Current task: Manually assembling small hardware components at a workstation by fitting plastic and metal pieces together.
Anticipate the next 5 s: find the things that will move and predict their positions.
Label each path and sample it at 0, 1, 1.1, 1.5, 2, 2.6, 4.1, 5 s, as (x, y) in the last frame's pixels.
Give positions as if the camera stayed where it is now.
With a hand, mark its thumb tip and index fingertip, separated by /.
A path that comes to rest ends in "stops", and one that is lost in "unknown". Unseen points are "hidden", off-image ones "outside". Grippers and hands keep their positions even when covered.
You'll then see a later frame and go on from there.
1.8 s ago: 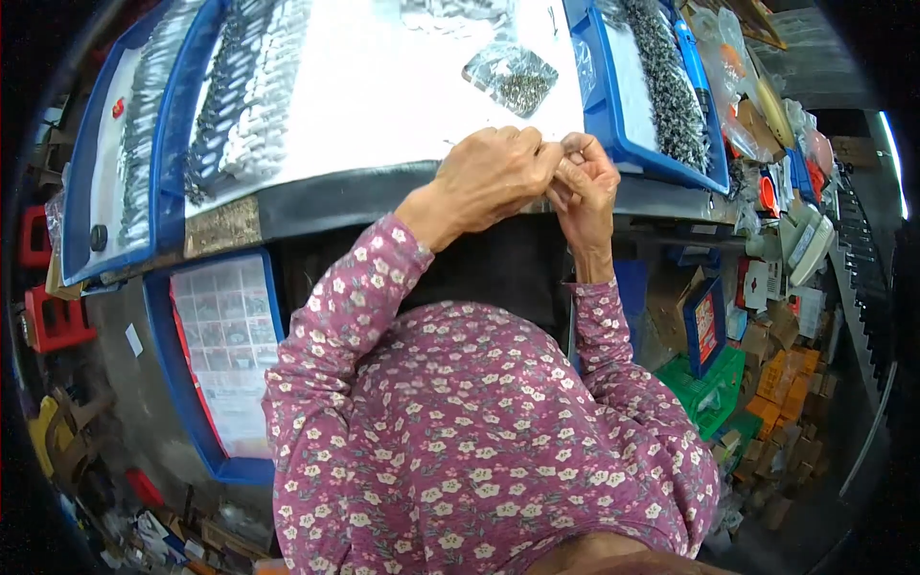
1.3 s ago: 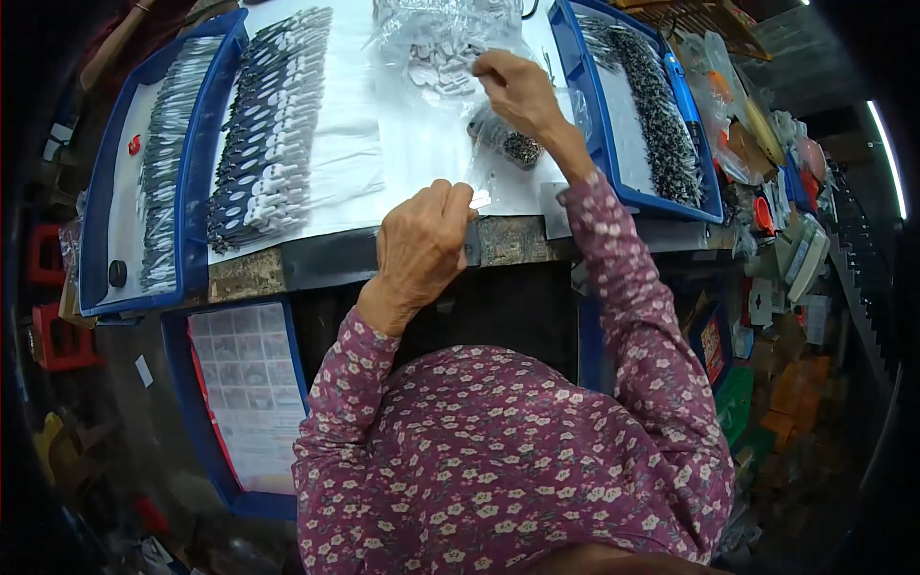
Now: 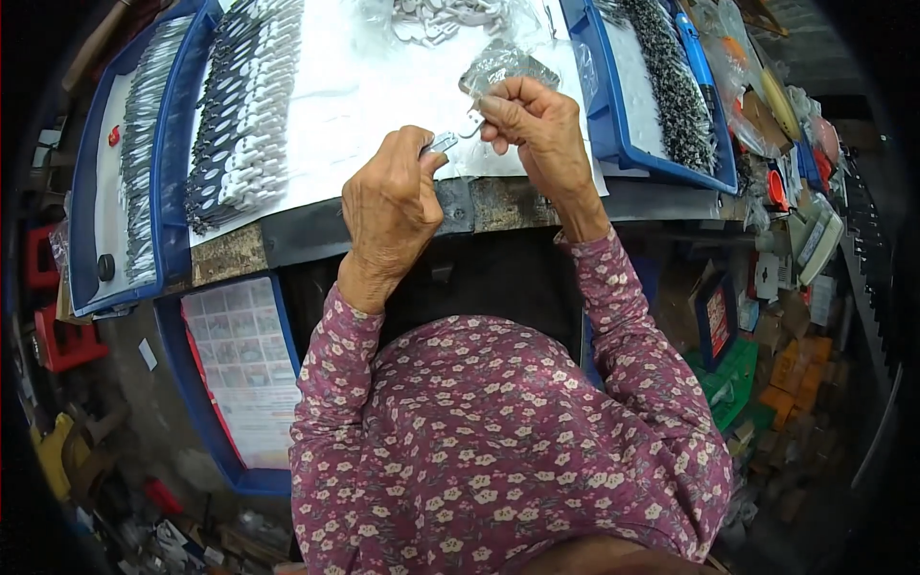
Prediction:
metal drawing compass body: (436, 145) (437, 270) (443, 291) (434, 328) (437, 342) (439, 350) (431, 342) (435, 309)
white plastic compass cap: (473, 121) (455, 262) (462, 283) (473, 320) (475, 337) (475, 345) (470, 336) (458, 300)
left hand: (434, 159)/(426, 147) (438, 276)/(435, 264) (445, 296)/(442, 281) (463, 330)/(456, 319) (469, 344)/(461, 333) (466, 351)/(466, 337) (461, 340)/(454, 336) (448, 305)/(443, 295)
right hand: (489, 102)/(480, 100) (476, 256)/(461, 252) (476, 283)/(464, 276) (480, 329)/(476, 313) (481, 347)/(477, 331) (481, 355)/(470, 338) (472, 347)/(468, 330) (476, 301)/(470, 290)

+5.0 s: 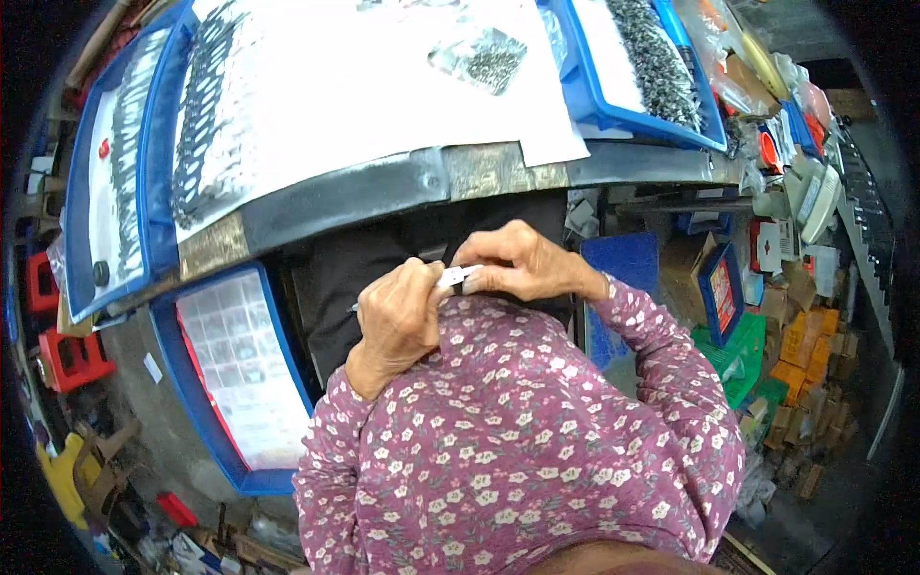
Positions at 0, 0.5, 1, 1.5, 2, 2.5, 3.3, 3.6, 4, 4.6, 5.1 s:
metal drawing compass body: (428, 286) (398, 233) (393, 207) (432, 172) (445, 155) (444, 157) (460, 157) (465, 138) (467, 153) (458, 168) (456, 164)
white plastic compass cap: (453, 276) (421, 216) (422, 183) (447, 154) (456, 135) (457, 121) (463, 122) (473, 122) (476, 133) (471, 137) (472, 142)
left hand: (442, 281)/(436, 271) (413, 228)/(406, 220) (414, 198)/(407, 193) (444, 167)/(433, 161) (453, 147)/(450, 141) (455, 129)/(452, 126) (460, 132)/(457, 130) (461, 135)/(457, 131) (473, 147)/(465, 143) (473, 133)/(465, 148) (470, 138)/(461, 159)
right hand: (472, 276)/(465, 264) (494, 67)/(495, 62) (505, 65)/(506, 60) (510, 67)/(511, 65) (511, 63)/(506, 63) (513, 64)/(504, 62) (482, 114)/(480, 104) (485, 116)/(490, 103) (486, 125)/(476, 103) (482, 121)/(469, 123) (479, 125)/(468, 132)

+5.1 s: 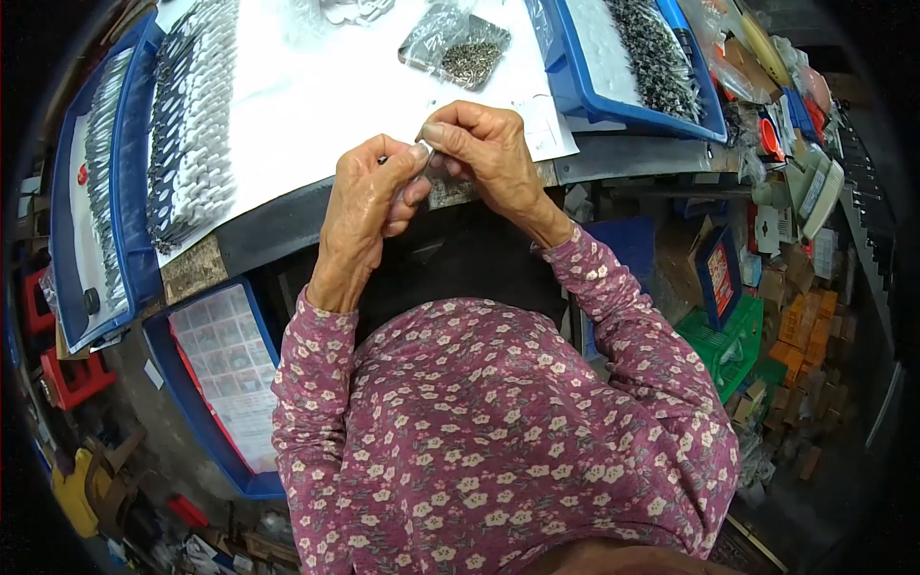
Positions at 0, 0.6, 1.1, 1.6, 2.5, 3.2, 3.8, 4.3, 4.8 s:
white plastic compass cap: (425, 148) (414, 158) (404, 159) (409, 151) (407, 152) (420, 157) (426, 156) stops
left hand: (421, 145)/(416, 166) (411, 163)/(403, 178) (401, 168)/(395, 173) (409, 158)/(402, 162) (404, 160)/(398, 160) (420, 167)/(407, 161) (426, 168)/(414, 161) stops
right hand: (431, 131)/(423, 137) (462, 85)/(455, 93) (458, 66)/(462, 64) (468, 61)/(466, 61) (426, 146)/(425, 141) (440, 154)/(442, 153) (442, 156)/(445, 152) unknown

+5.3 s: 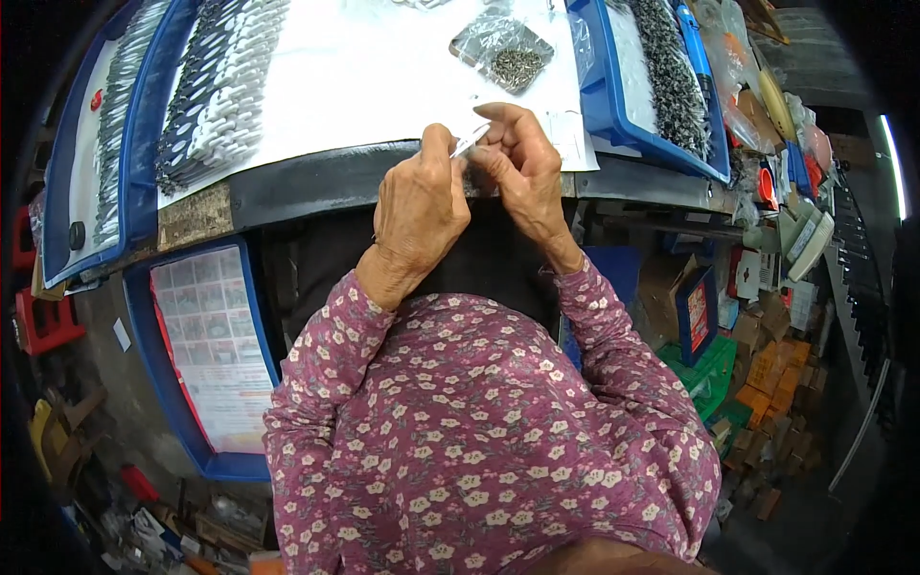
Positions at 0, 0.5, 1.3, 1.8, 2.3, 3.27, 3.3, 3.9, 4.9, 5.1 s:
metal drawing compass body: (453, 157) (447, 177) (443, 199) (439, 199) (353, 92) outside outside outside hidden hidden
white plastic compass cap: (466, 142) (460, 163) (464, 172) (458, 175) (380, 75) outside outside outside hidden hidden
left hand: (453, 157)/(447, 151) (452, 172)/(445, 174) (456, 159)/(453, 181) (452, 166)/(445, 180) (402, 160)/(402, 157) (377, 134)/(382, 97) (379, 135)/(383, 98) (382, 143)/(390, 113) (113, 171)/(116, 152) (98, 175)/(101, 166)
right hand: (480, 145)/(479, 127) (472, 152)/(457, 147) (474, 150)/(461, 156) (469, 152)/(453, 156) (422, 161)/(385, 136) outside outside outside (236, 18)/(230, 9) (286, 61)/(277, 50)

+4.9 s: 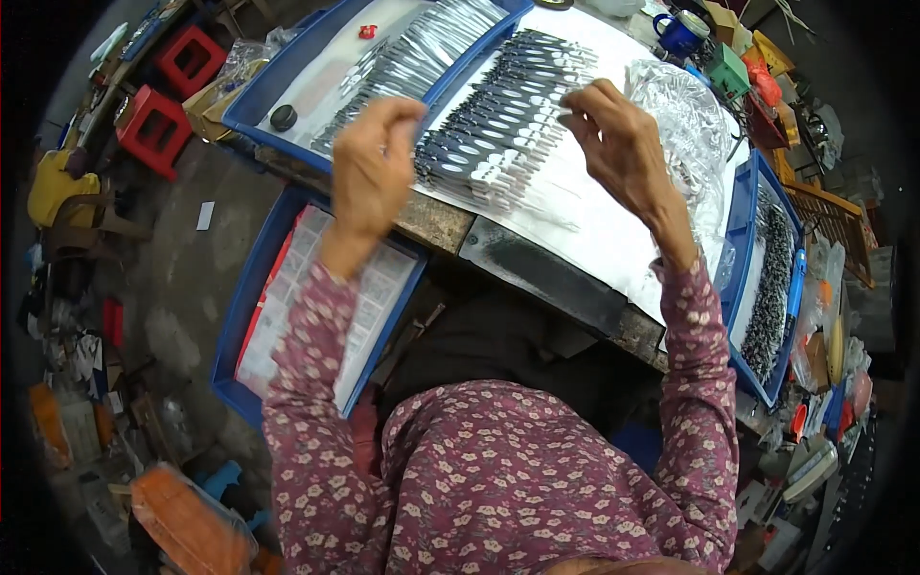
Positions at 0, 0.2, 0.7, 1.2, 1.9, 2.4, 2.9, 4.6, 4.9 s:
pointed metal compass leg: hidden hidden hidden hidden (370, 23) (500, 70) (514, 161) (615, 325) (609, 329)
left hand: (412, 126)/(424, 115) (353, 97)/(358, 93) (332, 108)/(352, 92) (305, 97)/(320, 74) (339, 54)/(330, 41) (461, 92)/(456, 75) (482, 147)/(479, 116) (633, 293)/(625, 293) (627, 294)/(619, 294)
right hand: (569, 118)/(570, 108) (592, 188)/(595, 178) (640, 284)/(649, 275) (745, 257)/(743, 249) (738, 223)/(742, 215) (739, 221)/(745, 215) (742, 215)/(746, 201) (627, 312)/(625, 291) (620, 313)/(621, 287)

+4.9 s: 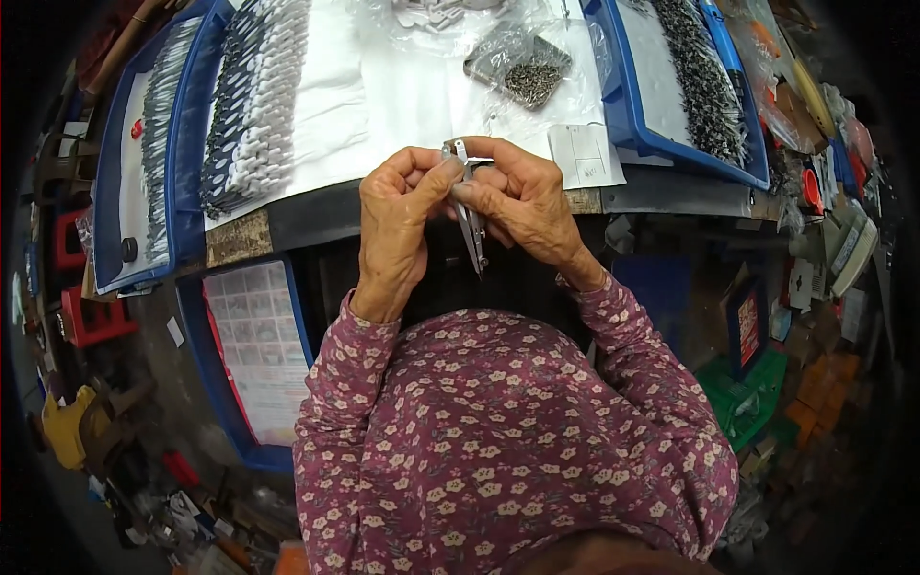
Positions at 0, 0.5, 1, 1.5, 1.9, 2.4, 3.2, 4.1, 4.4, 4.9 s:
pointed metal compass leg: (463, 213) (464, 211) (459, 215) (457, 214) (451, 130) (435, 138) (420, 136) (446, 175) (439, 233) (457, 321)
metal compass leg with clamp screw: (473, 210) (473, 209) (467, 215) (462, 214) (456, 124) (441, 133) (426, 130) (452, 172) (442, 234) (459, 322)
white plastic compass cap: hidden hidden hidden hidden hidden hidden (465, 70) (478, 158) (465, 227) (475, 317)
left hand: (453, 160)/(452, 164) (457, 159)/(453, 164) (459, 165)/(456, 175) (469, 170)/(469, 181) (456, 125)/(451, 132) (434, 144)/(426, 144) (422, 145)/(412, 141) (446, 182)/(436, 176) (448, 240)/(437, 232) (464, 327)/(460, 314)
right hand: (461, 187)/(454, 153) (459, 189)/(454, 153) (475, 154)/(448, 146) (476, 155)/(462, 154) (466, 98)/(460, 103) (434, 29)/(439, 21) (475, 65)/(464, 59) (491, 143)/(476, 150) (479, 228)/(467, 221) (487, 329)/(485, 313)

